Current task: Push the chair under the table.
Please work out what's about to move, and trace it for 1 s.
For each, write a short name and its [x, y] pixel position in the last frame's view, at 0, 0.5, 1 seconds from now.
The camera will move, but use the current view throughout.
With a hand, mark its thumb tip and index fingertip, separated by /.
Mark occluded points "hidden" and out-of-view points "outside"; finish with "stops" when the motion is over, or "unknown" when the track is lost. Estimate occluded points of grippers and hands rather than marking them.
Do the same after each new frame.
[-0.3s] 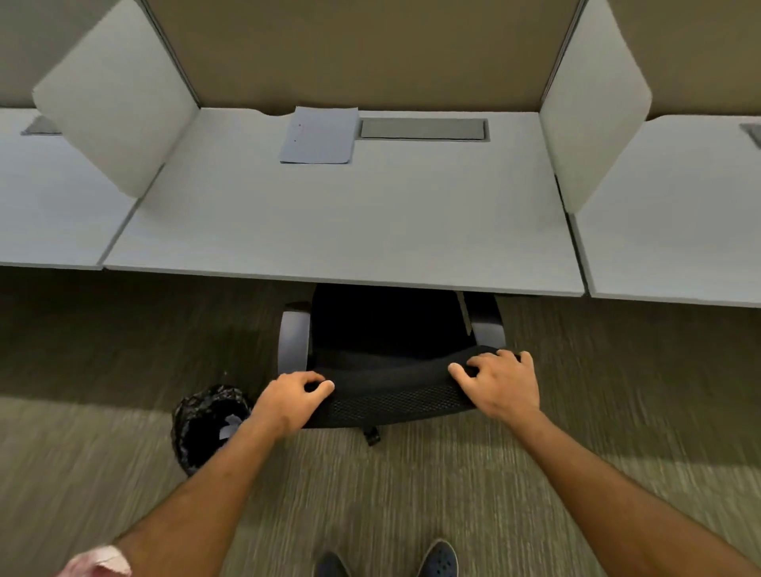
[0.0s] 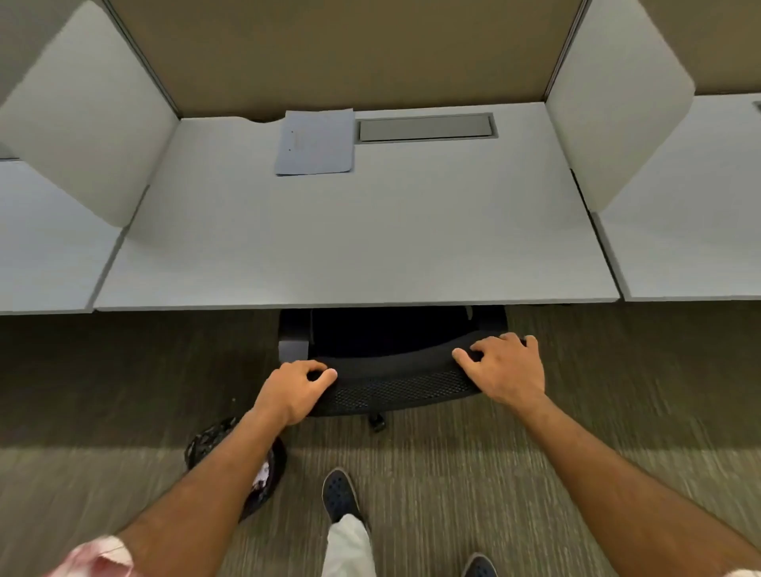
black office chair: [392, 371] [348, 321] [347, 321]
left hand: [334, 369]/[328, 371] [293, 304]/[290, 307] [291, 303]/[286, 298]
right hand: [459, 348]/[475, 352] [409, 304]/[426, 314] [406, 305]/[425, 312]

